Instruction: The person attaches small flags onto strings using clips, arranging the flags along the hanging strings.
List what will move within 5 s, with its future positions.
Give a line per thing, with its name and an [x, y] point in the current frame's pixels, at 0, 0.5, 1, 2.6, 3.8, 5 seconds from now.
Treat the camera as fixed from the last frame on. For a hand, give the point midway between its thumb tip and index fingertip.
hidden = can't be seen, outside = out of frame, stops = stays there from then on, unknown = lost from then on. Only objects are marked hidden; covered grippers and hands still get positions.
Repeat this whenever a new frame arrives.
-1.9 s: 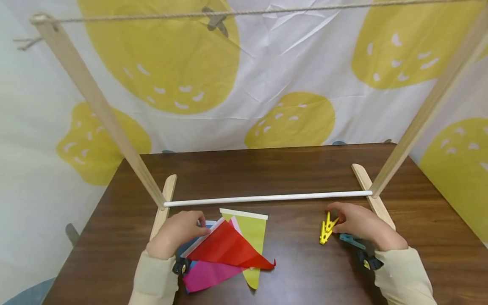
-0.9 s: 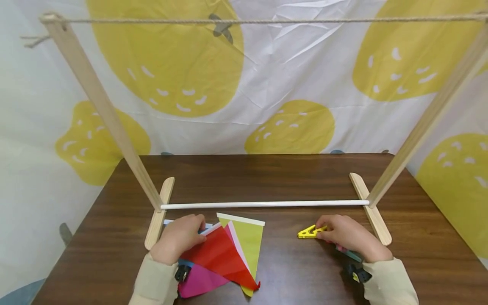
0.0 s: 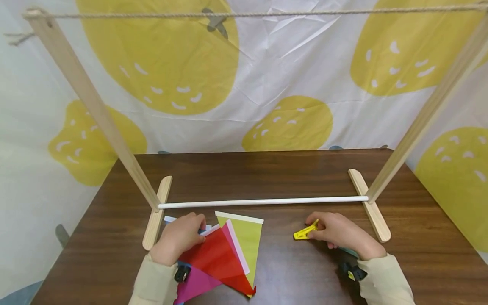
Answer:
red triangular flag: [220, 256] [220, 256] [219, 256] [206, 235] [204, 236] [197, 238]
left hand: [209, 230] [210, 228] [207, 234] [195, 213] [188, 220] [182, 219]

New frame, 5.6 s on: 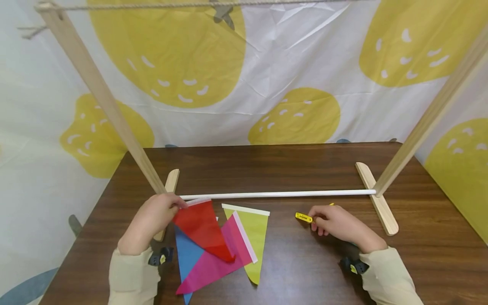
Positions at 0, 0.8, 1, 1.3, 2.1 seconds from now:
red triangular flag: [201, 225] [197, 220] [198, 215] [198, 210] [201, 203]
left hand: [189, 204] [187, 196] [188, 193] [186, 191] [181, 185]

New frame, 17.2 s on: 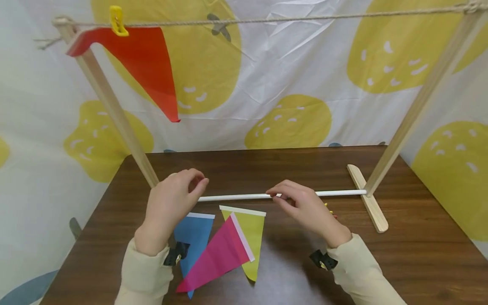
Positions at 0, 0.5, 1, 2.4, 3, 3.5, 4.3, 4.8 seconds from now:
pink triangular flag: [222, 255] [222, 255] [222, 255] [222, 255] [227, 252] [226, 253] [234, 250] [236, 250]
yellow plastic clip: [328, 208] [328, 208] [328, 208] [328, 208] [318, 206] [320, 207] [322, 204] [323, 203]

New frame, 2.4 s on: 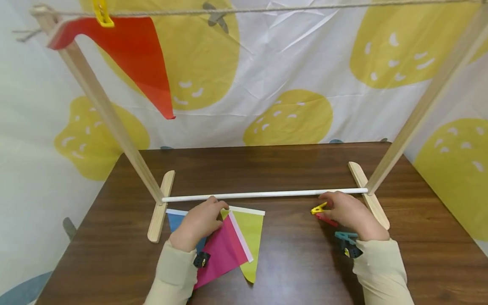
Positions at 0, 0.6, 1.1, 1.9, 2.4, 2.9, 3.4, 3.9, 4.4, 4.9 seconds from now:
pink triangular flag: [224, 252] [225, 253] [223, 254] [232, 252] stops
yellow plastic clip: [319, 208] [319, 207] [321, 209] [324, 205] [324, 204] [324, 203] [321, 200] [319, 198] stops
right hand: [316, 205] [317, 208] [318, 209] [320, 208] [323, 209] [323, 206] [321, 200] [322, 201] [320, 198] [324, 198]

